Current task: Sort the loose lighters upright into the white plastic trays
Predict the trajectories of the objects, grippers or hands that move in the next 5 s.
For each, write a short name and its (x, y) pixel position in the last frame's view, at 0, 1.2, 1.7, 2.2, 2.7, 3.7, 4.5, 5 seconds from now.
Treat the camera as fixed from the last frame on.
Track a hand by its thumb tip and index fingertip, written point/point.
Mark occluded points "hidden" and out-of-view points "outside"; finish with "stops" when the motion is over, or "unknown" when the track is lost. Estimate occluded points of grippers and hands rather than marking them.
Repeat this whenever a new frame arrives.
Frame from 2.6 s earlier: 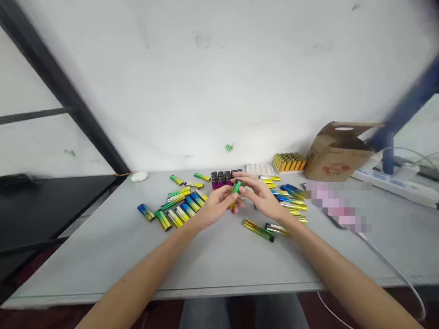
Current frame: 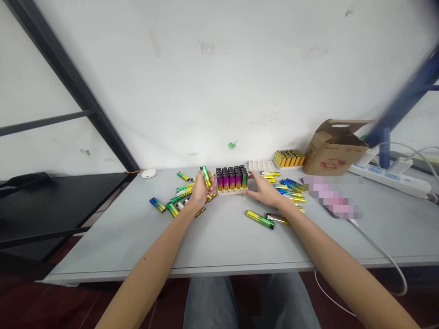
green and yellow lighter: (206, 177) (217, 179) (210, 179) (210, 176) (220, 181) stops
left hand: (207, 169)/(211, 175) (222, 180)/(218, 175) (221, 176)/(217, 179) (216, 174)/(218, 171) (222, 181)/(222, 175) (219, 181)/(221, 174) (220, 181)/(223, 176) (220, 183)/(219, 170)
right hand: (243, 191)/(246, 172) (239, 193)/(243, 174) (241, 190)/(245, 175) (241, 190)/(245, 176) (241, 187)/(248, 170) (259, 173)/(259, 165) (248, 198)/(246, 195) (251, 213)/(246, 208)

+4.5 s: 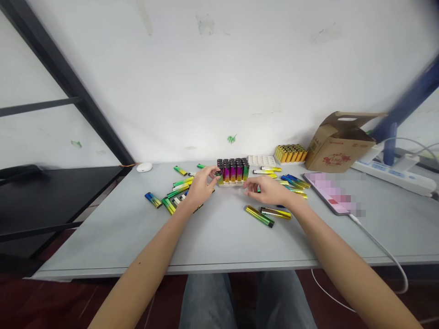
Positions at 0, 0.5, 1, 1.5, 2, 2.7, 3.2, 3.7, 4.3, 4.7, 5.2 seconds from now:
green and yellow lighter: (259, 216) (259, 214) (245, 176) (234, 179) (211, 175) (214, 176) (213, 178) (213, 179) (217, 181) (227, 183) (231, 186)
left hand: (218, 176)/(221, 171) (217, 177)/(217, 165) (219, 176)/(221, 172) (234, 185)/(236, 170) (213, 165)/(220, 173) (209, 163)/(221, 170) (212, 167)/(215, 177) (214, 172)/(215, 178) (216, 170)/(221, 178) (233, 179)/(235, 182) (240, 188)/(242, 190)
right hand: (247, 194)/(245, 191) (249, 209)/(245, 204) (253, 166)/(253, 170) (244, 172)/(240, 171) (270, 158)/(244, 161) (276, 156)/(251, 159) (274, 158)/(251, 160) (274, 158)/(249, 161) (278, 155)/(254, 158) (255, 164)/(248, 166) (237, 183)/(235, 179)

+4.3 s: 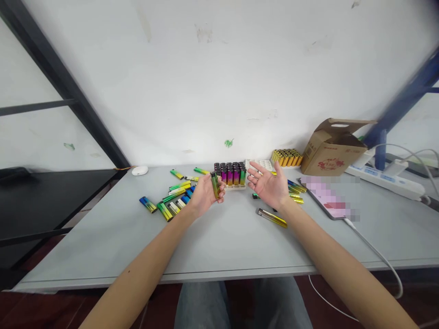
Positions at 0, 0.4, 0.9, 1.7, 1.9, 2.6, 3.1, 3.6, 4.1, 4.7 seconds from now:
green and yellow lighter: (215, 186) (225, 188) (229, 191) (231, 179) (228, 182) (224, 180) stops
green and yellow lighter: (257, 196) (257, 196) (257, 196) (257, 196) (257, 196) (257, 196) (257, 196) (257, 189) (236, 189) (221, 187)
left hand: (213, 174)/(218, 183) (230, 184)/(232, 187) (237, 193)/(239, 194) (204, 170)/(208, 173) (202, 171)/(205, 173) (208, 174)/(211, 176) (210, 177)/(212, 177) (210, 178)/(213, 178) (238, 197)/(239, 195) (231, 184)/(228, 189)
right hand: (275, 160)/(252, 163) (253, 170)/(245, 171) (234, 188)/(232, 183) (237, 178)/(238, 173) (233, 181)/(232, 177) (231, 190)/(225, 172) (252, 183)/(247, 181) (250, 194)/(249, 189) (241, 181)/(238, 180) (264, 160)/(245, 164)

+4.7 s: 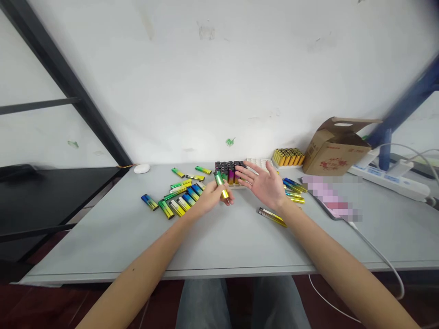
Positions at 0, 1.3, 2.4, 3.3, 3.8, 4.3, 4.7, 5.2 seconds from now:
green and yellow lighter: (222, 186) (216, 186) (224, 187) (231, 188) (237, 179) (233, 179) stops
left hand: (232, 182)/(229, 188) (215, 178)/(219, 184) (225, 176)/(227, 183) (239, 196)/(240, 198) (224, 181)/(226, 182) (209, 174)/(212, 176) stops
right hand: (265, 159)/(245, 163) (268, 160)/(247, 164) (262, 163)/(253, 165) (236, 185)/(234, 179) (244, 177)/(242, 172) (239, 178)/(236, 174) (246, 173)/(244, 162) (273, 189)/(269, 187)

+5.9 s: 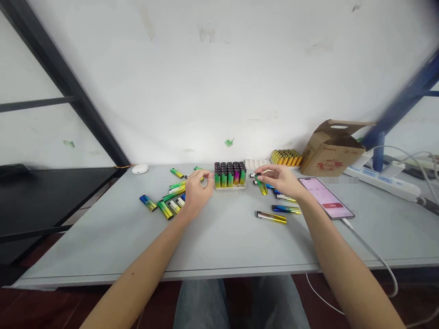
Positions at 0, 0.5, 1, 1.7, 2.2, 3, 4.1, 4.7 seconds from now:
green and yellow lighter: (261, 186) (233, 189) (220, 177) (217, 185) (216, 187) (217, 188) (228, 190) (230, 188)
left hand: (210, 176)/(213, 179) (238, 194)/(238, 198) (226, 179)/(227, 182) (213, 168)/(227, 181) (216, 178)/(219, 185) (217, 179)/(220, 186) (235, 186)/(233, 190) (238, 193)/(238, 196)
right hand: (257, 179)/(256, 176) (236, 186)/(235, 182) (268, 161)/(248, 165) (272, 161)/(252, 166) (269, 163)/(252, 166) (268, 163)/(250, 167) (251, 169)/(244, 171) (234, 187)/(234, 180)

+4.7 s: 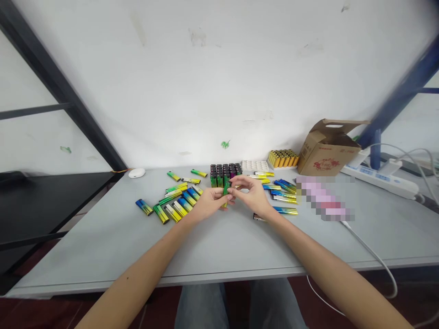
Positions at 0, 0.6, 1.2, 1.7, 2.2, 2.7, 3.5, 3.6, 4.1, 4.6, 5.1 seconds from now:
green and yellow lighter: (226, 190) (234, 182) stops
gold lighter with silver label: (261, 218) (261, 218) (261, 218) (261, 218) (261, 218) (260, 209) (260, 200) stops
green and yellow lighter: (199, 172) (199, 172) (199, 172) (199, 172) (199, 172) (199, 172) (199, 172) (199, 172) (200, 176) (203, 179) (190, 161)
left hand: (234, 196)/(234, 198) (216, 181)/(217, 183) (208, 176)/(210, 177) (204, 176)/(206, 176) (203, 176)/(205, 176) (190, 176)/(192, 173) (205, 182)/(208, 174) (206, 182)/(209, 175) (206, 184)/(206, 178) (202, 184)/(205, 177) (189, 169)/(187, 163)
right hand: (230, 189)/(230, 182) (239, 180)/(242, 175) (241, 182)/(237, 177) (248, 174)/(246, 168) (257, 187)/(257, 176) (255, 203)/(257, 186) (252, 182)/(249, 173) (252, 183)/(249, 175) (248, 181)/(248, 177) (247, 183)/(247, 179) (250, 178)/(250, 168)

